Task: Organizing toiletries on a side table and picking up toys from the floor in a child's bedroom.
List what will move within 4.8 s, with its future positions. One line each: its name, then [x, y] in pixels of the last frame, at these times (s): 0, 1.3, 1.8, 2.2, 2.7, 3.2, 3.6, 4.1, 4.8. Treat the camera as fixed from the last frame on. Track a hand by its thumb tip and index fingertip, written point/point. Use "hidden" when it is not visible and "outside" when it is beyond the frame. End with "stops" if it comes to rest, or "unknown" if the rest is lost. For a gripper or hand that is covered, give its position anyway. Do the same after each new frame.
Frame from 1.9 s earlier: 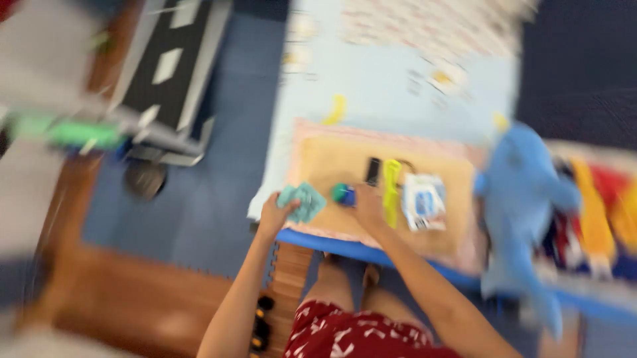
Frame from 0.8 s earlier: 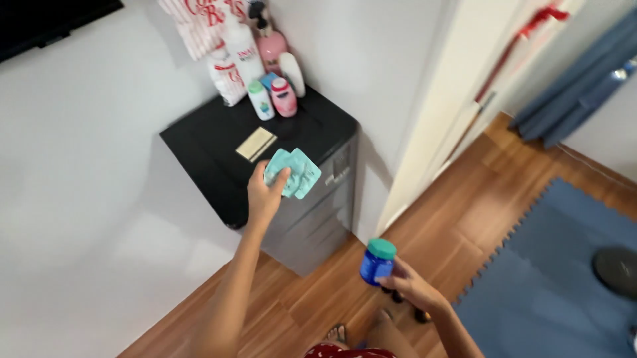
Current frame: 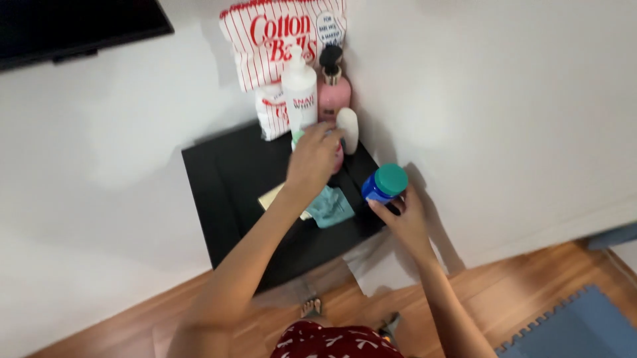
teal spouted sachet: [326, 205] [326, 205] [322, 199] [356, 168] [398, 156] [382, 152] [376, 151] [370, 137] [370, 137]
blue jar with teal lid: [385, 185] [345, 125] stops
white oval bottle: [347, 130] [363, 158] [360, 152] [360, 148] [360, 148] [360, 148] [360, 148] [362, 149] [356, 147]
small white bottle with green cap: [299, 140] [299, 140] [299, 140] [299, 140] [299, 140] [304, 144] [307, 155] [305, 140] [305, 140]
left hand: [333, 148]/[342, 132] [362, 152]/[373, 141] [305, 220]/[310, 199] [342, 167]/[355, 158] [345, 157]/[351, 132] [314, 160]/[310, 128] [320, 176]/[307, 142] [359, 173]/[361, 137] [322, 215]/[315, 190]
right hand: [373, 202]/[388, 178] [360, 167]/[372, 156] [356, 168]/[370, 157] [368, 186]/[383, 158] [393, 176]/[404, 172] [381, 173]/[389, 166] [379, 175]/[389, 158] [373, 168]/[384, 152] [372, 171]/[382, 157]

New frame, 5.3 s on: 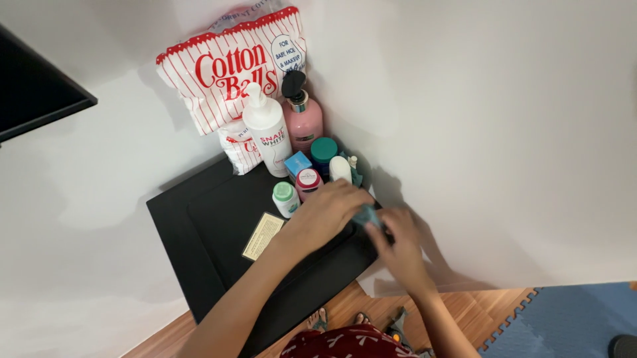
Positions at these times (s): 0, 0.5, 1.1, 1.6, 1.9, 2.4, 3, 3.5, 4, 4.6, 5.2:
teal spouted sachet: [366, 216] [376, 190] [364, 182] stops
white oval bottle: [340, 170] [340, 183] [349, 175] [343, 170] stops
small white bottle with green cap: [286, 199] [286, 199] [286, 199] [285, 197] [285, 197] [284, 195] [294, 189] stops
cream card with dark stripe: [263, 237] [263, 237] [263, 237] [263, 237] [263, 237] [263, 237] [255, 230] [224, 185] [306, 136] [295, 141] [302, 129]
left hand: [357, 210]/[367, 196] [326, 187]/[341, 168] [340, 174]/[358, 157] [311, 193]/[313, 165] [315, 190]/[321, 166] [300, 206]/[284, 172] [284, 246]/[257, 208] [262, 182]/[261, 173] [314, 142]/[319, 125] [297, 172]/[287, 150] [297, 147]/[294, 150]
right hand: [368, 227]/[372, 220] [378, 202]/[386, 209] [365, 192]/[367, 186] [361, 216]/[372, 196] [349, 221]/[357, 197] [359, 227]/[364, 205] [357, 235]/[357, 216] [351, 235]/[348, 223] [359, 228]/[355, 217] [349, 228]/[346, 219] [340, 233]/[337, 222]

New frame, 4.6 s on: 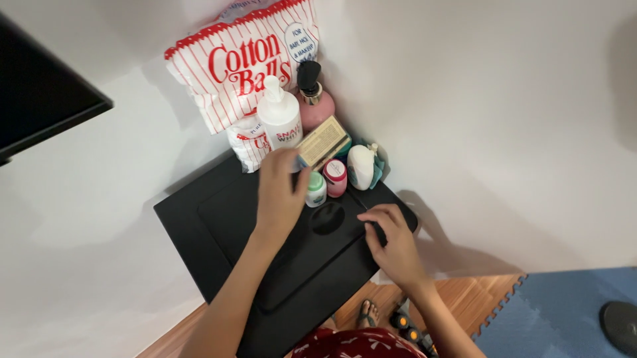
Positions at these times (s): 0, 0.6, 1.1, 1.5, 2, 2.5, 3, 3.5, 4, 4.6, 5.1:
cream card with dark stripe: [322, 143] [321, 128] [376, 99] stops
left hand: [311, 172]/[300, 151] [307, 147]/[302, 150] [305, 157]/[295, 161] [393, 324]/[389, 319] outside outside outside outside outside outside outside
right hand: [365, 226]/[362, 217] [357, 231]/[353, 220] [359, 232]/[354, 223] [401, 307]/[400, 298] outside outside outside outside outside outside outside

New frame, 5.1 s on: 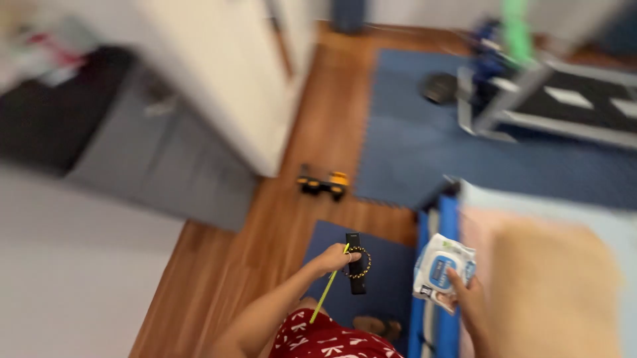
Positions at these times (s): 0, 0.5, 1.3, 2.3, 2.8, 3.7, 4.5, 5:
pack of baby wipes: [443, 272] [156, 173] outside outside stops
neon yellow comb: [328, 285] [130, 272] [39, 166] [74, 125] [80, 109] [34, 78] stops
black remote control: [355, 264] [138, 226] [13, 141] [77, 100] [60, 72] [50, 68] stops
beaded bracelet: [357, 263] [126, 233] [13, 148] [61, 92] [62, 84] [8, 102] [84, 59] [89, 61]
small key on metal ring: hidden [103, 239] outside [30, 92] [31, 80] outside [37, 71] [35, 69]
left hand: [359, 256]/[357, 259] [134, 221]/[141, 237] [14, 148]/[26, 157] [66, 91]/[73, 108] [56, 78]/[64, 85] outside/[16, 100] [75, 86]/[84, 79] [90, 83]/[98, 81]
right hand: [450, 271]/[449, 270] [173, 161]/[182, 165] [20, 103]/[19, 102] [76, 76]/[66, 70] [67, 83]/[61, 75] [51, 82]/[40, 64] [86, 54]/[84, 39] [83, 86]/[80, 84]

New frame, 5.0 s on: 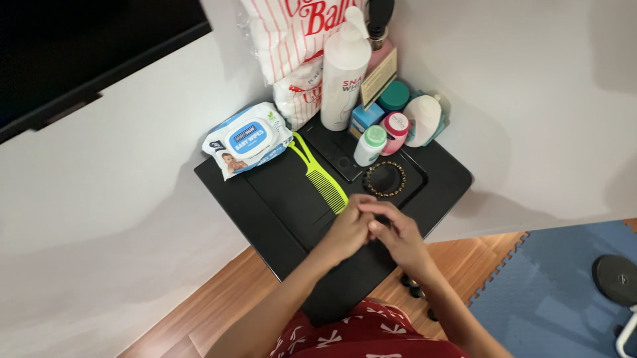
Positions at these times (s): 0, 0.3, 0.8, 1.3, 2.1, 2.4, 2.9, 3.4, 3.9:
small key on metal ring: [365, 227] [372, 237] [354, 213] [336, 188] hidden hidden hidden hidden hidden
left hand: [371, 210]/[373, 201] [366, 219]/[376, 214] [292, 206]/[284, 184] [406, 297]/[411, 253] outside outside outside outside outside
right hand: [371, 224]/[362, 208] [370, 241]/[366, 232] [357, 236]/[352, 223] [422, 330]/[419, 315] outside outside outside outside outside

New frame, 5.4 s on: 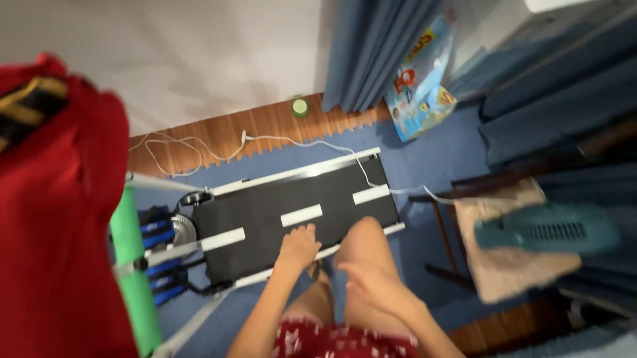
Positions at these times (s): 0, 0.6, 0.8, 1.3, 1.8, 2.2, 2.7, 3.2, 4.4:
round green jar: [300, 107] [300, 107] [300, 107] [303, 103] [304, 158] [316, 238] [352, 347] outside outside
left hand: [319, 244]/[310, 233] [304, 179]/[289, 165] [304, 160]/[290, 149] [311, 114]/[300, 97] [316, 169]/[293, 158] [329, 256]/[298, 229] outside/[329, 342] outside outside
right hand: [350, 285]/[342, 265] [355, 166]/[352, 158] [349, 161]/[348, 148] [337, 157]/[335, 150] [348, 174]/[347, 167] [338, 240]/[333, 228] [356, 314]/[345, 293] outside/[300, 338] outside

